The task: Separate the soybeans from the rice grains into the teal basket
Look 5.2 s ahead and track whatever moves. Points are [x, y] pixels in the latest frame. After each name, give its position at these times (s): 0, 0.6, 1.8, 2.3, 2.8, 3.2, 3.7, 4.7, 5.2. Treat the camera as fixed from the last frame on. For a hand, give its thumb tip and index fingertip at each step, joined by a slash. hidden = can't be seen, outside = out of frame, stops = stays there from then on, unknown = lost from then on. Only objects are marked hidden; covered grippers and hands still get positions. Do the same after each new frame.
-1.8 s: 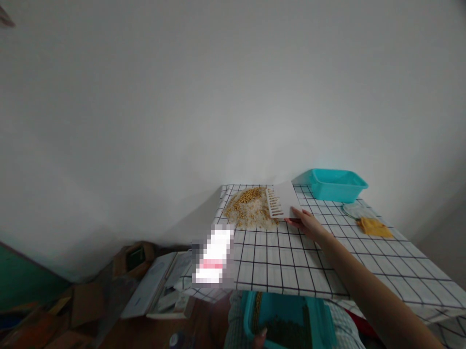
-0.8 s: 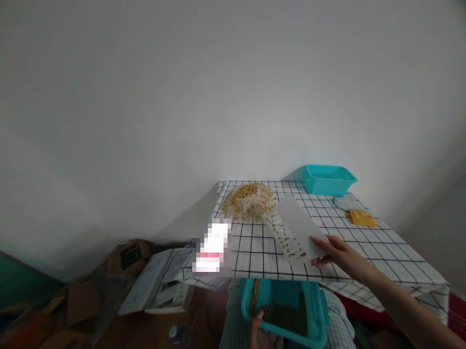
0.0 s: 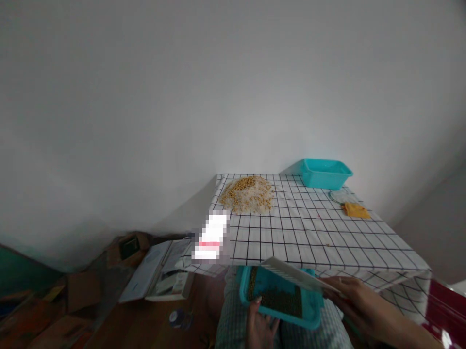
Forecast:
white slotted plastic plate: [297, 276] [379, 259] [294, 195] [280, 198] [279, 196] [278, 196] [275, 197] [294, 242] [309, 239]
teal basket with beans: [280, 296] [339, 294] hidden [276, 290] [278, 291] stops
left hand: [257, 299]/[261, 295] [310, 283]/[312, 277] unknown
right hand: [333, 294]/[318, 287] [406, 277]/[400, 288] [297, 203]/[297, 205] [284, 204]/[281, 203] [284, 204]/[282, 202] [284, 202]/[282, 201] [283, 203]/[280, 202] [318, 257]/[310, 256] [336, 261]/[333, 266]

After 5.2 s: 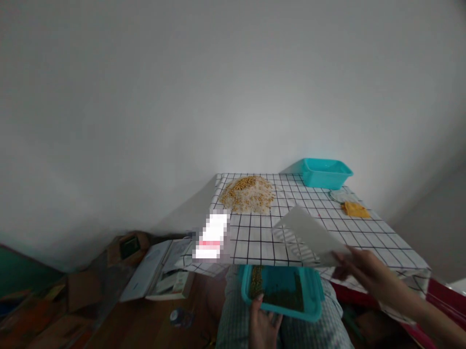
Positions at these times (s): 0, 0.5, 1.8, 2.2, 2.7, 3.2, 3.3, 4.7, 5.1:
white slotted plastic plate: [309, 238] [349, 237] [293, 201] [284, 197] [283, 197] [294, 202] [290, 202] hidden [280, 196]
teal basket with beans: [282, 291] [313, 287] [282, 289] stops
left hand: [259, 295]/[261, 293] [289, 282]/[288, 275] [259, 288]/[261, 289] stops
right hand: [336, 259]/[333, 264] [368, 247]/[363, 251] [301, 207]/[297, 206] [288, 204]/[285, 203] [291, 204]/[288, 203] [300, 210]/[297, 209] [295, 209]/[291, 207] unknown

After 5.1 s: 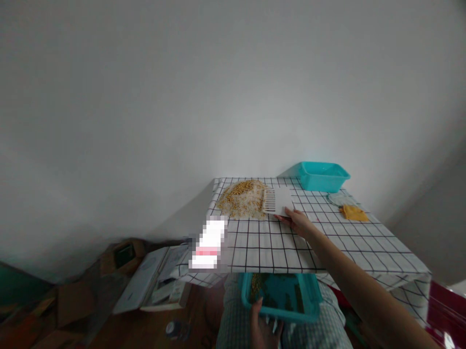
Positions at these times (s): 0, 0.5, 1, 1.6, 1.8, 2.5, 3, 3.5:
white slotted plastic plate: [278, 201] [277, 201] [277, 201] [277, 201] [279, 202] [288, 236] [300, 276] [306, 278]
teal basket with beans: [281, 296] [281, 295] [281, 296] [282, 296] [282, 296] [285, 299] [287, 301] [289, 307]
left hand: [259, 299]/[261, 298] [258, 299]/[261, 298] [259, 300]/[261, 299] [259, 299]/[261, 299] [259, 299]/[261, 298] [259, 302]/[261, 300] [259, 304]/[262, 301] [264, 309]/[266, 300]

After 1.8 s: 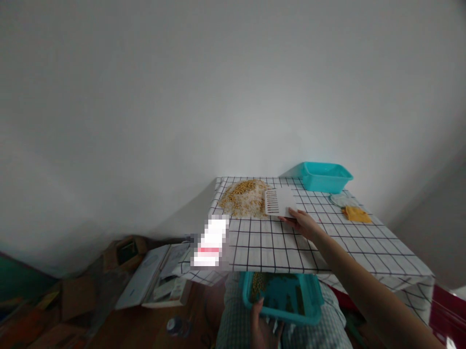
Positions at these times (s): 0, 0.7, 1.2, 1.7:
white slotted plastic plate: [280, 202] [290, 235] [301, 275] [307, 278]
teal basket with beans: [282, 296] [285, 299] [288, 300] [290, 306]
left hand: [260, 298]/[262, 297] [260, 301]/[261, 299] [260, 302]/[263, 299] [264, 308]/[266, 299]

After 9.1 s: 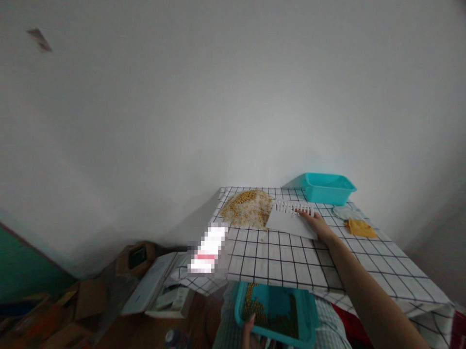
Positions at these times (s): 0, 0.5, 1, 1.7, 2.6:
white slotted plastic plate: [291, 219] [290, 221] [289, 219] [290, 219] [280, 228]
right hand: [299, 212]/[297, 213] [298, 213]/[296, 216] [298, 213]/[295, 214] [298, 212]/[297, 215] [289, 220]/[284, 221]

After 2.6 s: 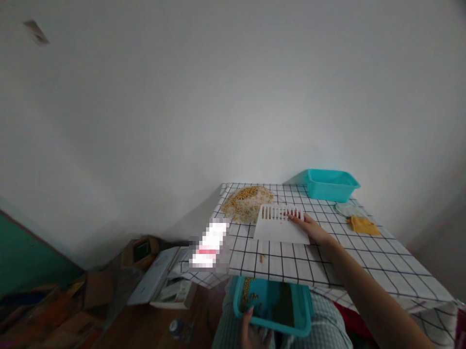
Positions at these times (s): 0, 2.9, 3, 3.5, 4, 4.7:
white slotted plastic plate: [281, 224] hidden [323, 237] [298, 262] [298, 217] [295, 221]
teal basket with beans: [272, 304] [281, 307] stops

